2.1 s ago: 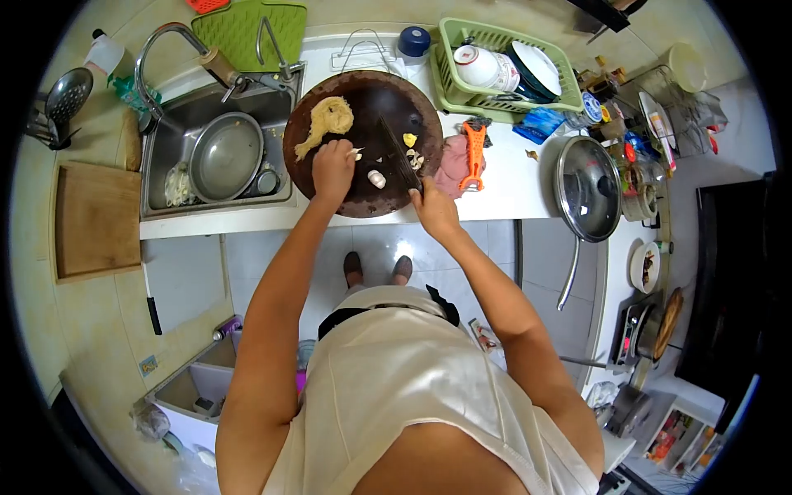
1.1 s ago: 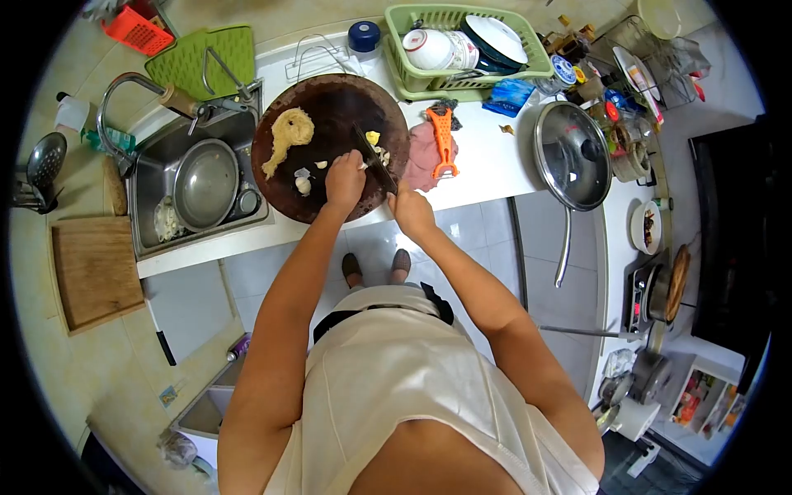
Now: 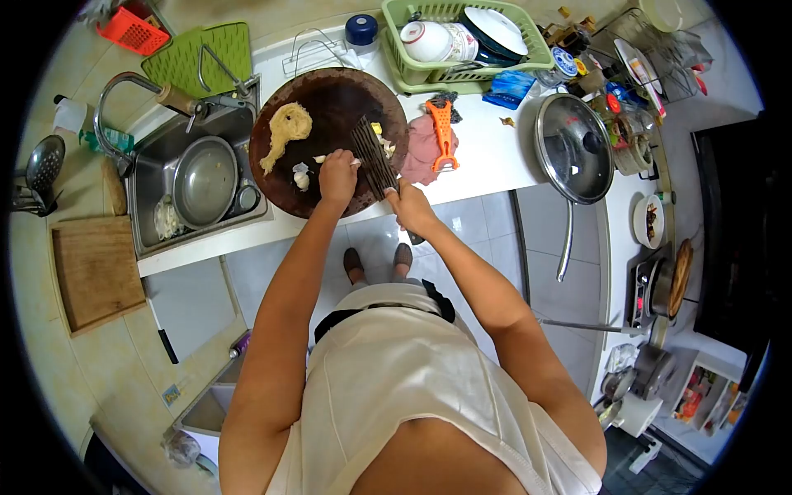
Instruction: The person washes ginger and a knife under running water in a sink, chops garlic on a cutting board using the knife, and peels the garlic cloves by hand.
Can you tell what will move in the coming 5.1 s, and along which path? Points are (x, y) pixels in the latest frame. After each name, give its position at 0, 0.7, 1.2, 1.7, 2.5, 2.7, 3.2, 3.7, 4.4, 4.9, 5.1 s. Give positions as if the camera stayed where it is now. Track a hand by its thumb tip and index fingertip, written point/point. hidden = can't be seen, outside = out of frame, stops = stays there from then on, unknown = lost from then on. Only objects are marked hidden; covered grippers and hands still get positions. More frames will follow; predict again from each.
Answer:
cleaver with black handle: (375, 161) (387, 156) (385, 152) (383, 136) (356, 179) (348, 182) (350, 179) (345, 179) (354, 163) (347, 158) (348, 158)
small garlic clove: (355, 162) (344, 144) (344, 157) stops
left hand: (355, 165)/(351, 163) (346, 144)/(339, 145) (331, 177)/(324, 169) (344, 183)/(336, 173) (340, 195)/(332, 184) (343, 188)/(337, 179) (342, 184)/(337, 178) (342, 183)/(336, 178) (341, 162)/(341, 158) stops
right hand: (386, 190)/(395, 194) (390, 183)/(403, 180) (399, 187)/(410, 176) (403, 179)/(414, 174) (389, 217)/(402, 213) (382, 214)/(394, 209) (385, 209)/(394, 197) (371, 206)/(379, 198) (377, 198)/(390, 191) (378, 190)/(386, 183) (375, 191)/(385, 186)

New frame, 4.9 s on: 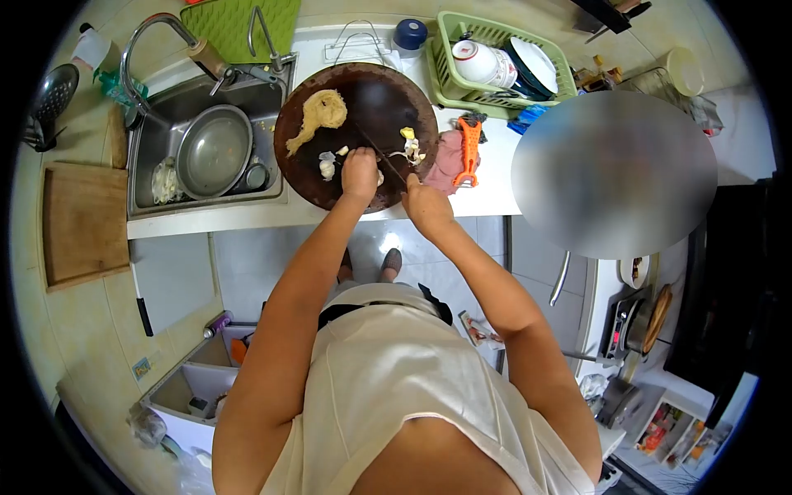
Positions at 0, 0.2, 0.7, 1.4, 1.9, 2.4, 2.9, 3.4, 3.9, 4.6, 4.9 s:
cleaver with black handle: (384, 157) (382, 157) (376, 162) (365, 184) (359, 181) (354, 182) (394, 124) (410, 113) stops
unpeeled garlic piece: (327, 170) (327, 170) (336, 174) (345, 179) (344, 179) (345, 175) (346, 177) (344, 173) (358, 171) (354, 167) (346, 169)
left hand: (373, 158)/(371, 157) (373, 157)/(371, 156) (329, 183)/(326, 169) (343, 183)/(338, 175) (343, 181)/(338, 175) (342, 183)/(338, 176) (337, 173)/(335, 162) (345, 178)/(340, 166) (361, 178)/(358, 162) (348, 172)/(355, 161) (346, 169)/(352, 167)
right hand: (407, 194)/(415, 189) (402, 195)/(411, 191) (395, 200)/(406, 196) (393, 214)/(403, 206) (386, 210)/(393, 203) (374, 210)/(384, 202) (416, 162)/(428, 153) (377, 170)/(376, 163) (362, 172)/(363, 176) (364, 170)/(368, 173) (352, 175)/(358, 178)

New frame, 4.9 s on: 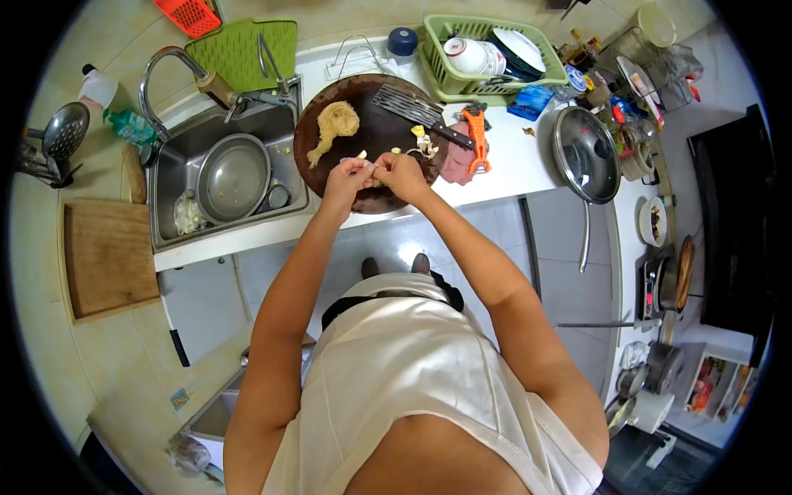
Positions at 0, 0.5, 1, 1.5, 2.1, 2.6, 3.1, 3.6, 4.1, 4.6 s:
large garlic clove: (394, 173) (394, 173) (394, 173) (394, 173) (392, 171) (392, 165) (391, 167) (385, 165) (385, 157) (389, 157)
left hand: (369, 167)/(373, 165) (365, 159)/(370, 154) (371, 153)/(373, 151) (361, 148)/(365, 147) (348, 163)/(348, 161) (386, 175)/(389, 160) (390, 172)/(386, 162) (381, 161)/(382, 155) (386, 164)/(384, 153) (389, 165)/(388, 151)
right hand: (375, 171)/(381, 174) (381, 161)/(381, 166) (382, 153)/(384, 161) (385, 154)/(382, 151) (397, 175)/(400, 166) (396, 168)/(398, 163) (398, 172)/(400, 169) (388, 167)/(388, 162) (391, 157)/(389, 161) (392, 161)/(392, 165)

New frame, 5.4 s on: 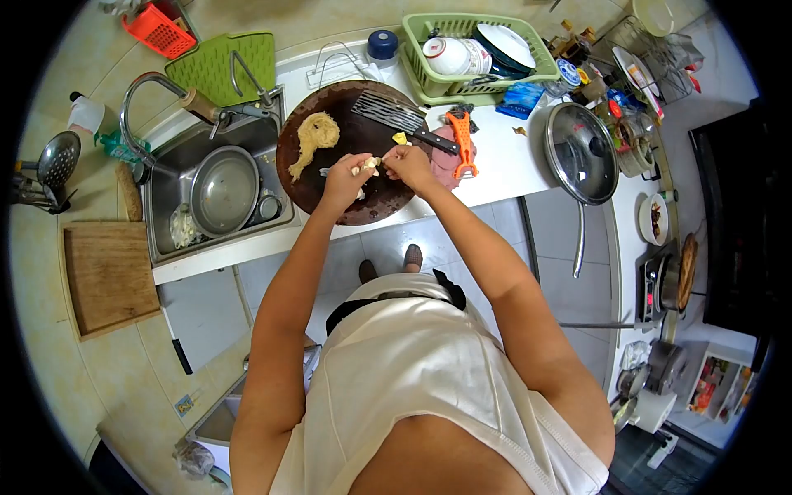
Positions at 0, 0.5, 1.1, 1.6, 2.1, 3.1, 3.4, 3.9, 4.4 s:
large garlic clove: (371, 163) (370, 165) (369, 163) (370, 164) (377, 154) (380, 153) (379, 156) (382, 154) (375, 145)
left hand: (372, 171)/(371, 160) (370, 171)/(371, 159) (371, 171)/(371, 158) (371, 170)/(373, 158) (375, 161)/(376, 155) (378, 158)/(380, 147) (379, 162)/(379, 151) (380, 160)/(380, 150) (371, 147)/(374, 144)

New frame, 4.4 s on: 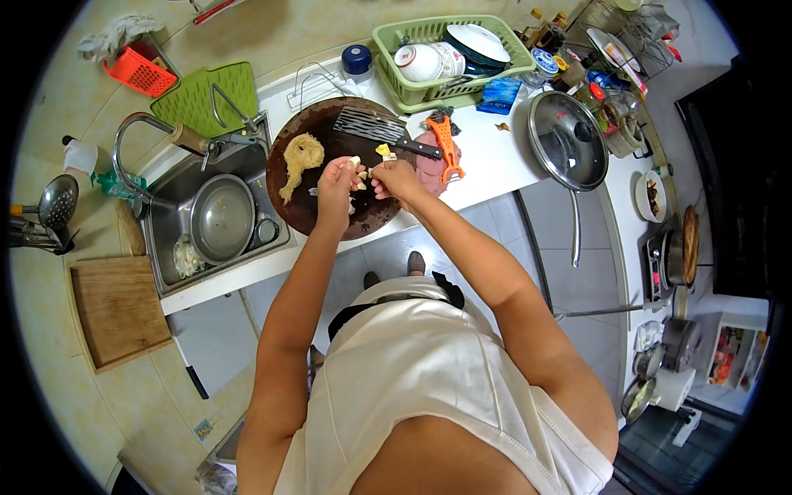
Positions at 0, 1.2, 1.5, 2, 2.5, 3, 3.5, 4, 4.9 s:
large garlic clove: (355, 161) (364, 158) (365, 157) (365, 159) (351, 173) (348, 176) (351, 176) (352, 181) (345, 178)
left hand: (351, 163)/(355, 160) (360, 160)/(361, 160) (361, 157)/(364, 157) (367, 161)/(370, 152) (353, 177)/(354, 170) (348, 181)/(347, 172) (345, 176)/(348, 172) (350, 175)/(348, 177) (339, 177)/(341, 176)
right hand: (371, 171)/(371, 178) (372, 165)/(373, 170) (395, 166)/(393, 170) (402, 162)/(396, 171) (363, 172)/(362, 173) (360, 178)/(360, 180) (365, 178)/(363, 179) (356, 181)/(363, 177) (375, 171)/(373, 166)

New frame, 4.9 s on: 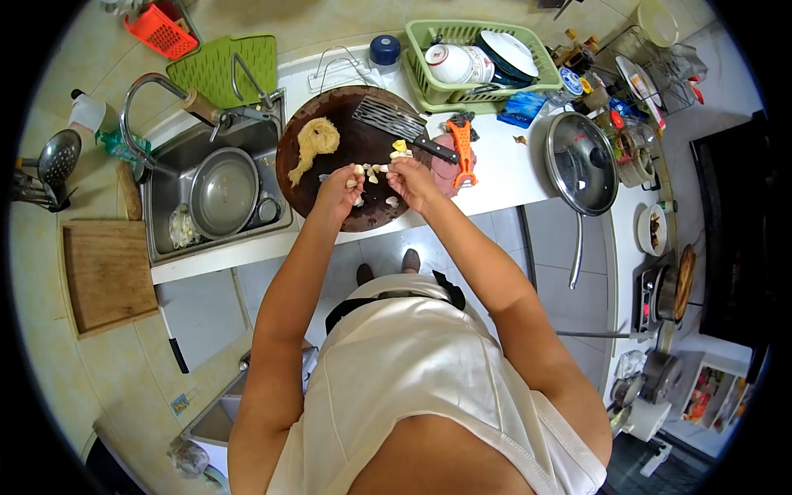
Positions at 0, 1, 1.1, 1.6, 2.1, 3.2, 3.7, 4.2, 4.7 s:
left hand: (353, 167)/(355, 166) (361, 171)/(359, 166) (365, 172)/(364, 167) (369, 180)/(375, 165) (365, 170)/(366, 163) (368, 170)/(372, 165) (360, 166)/(363, 158) (367, 169)/(368, 163) (366, 172)/(367, 165)
right hand: (391, 167)/(390, 161) (373, 178)/(371, 176) (372, 176)/(370, 174) (375, 174)/(376, 177) stops

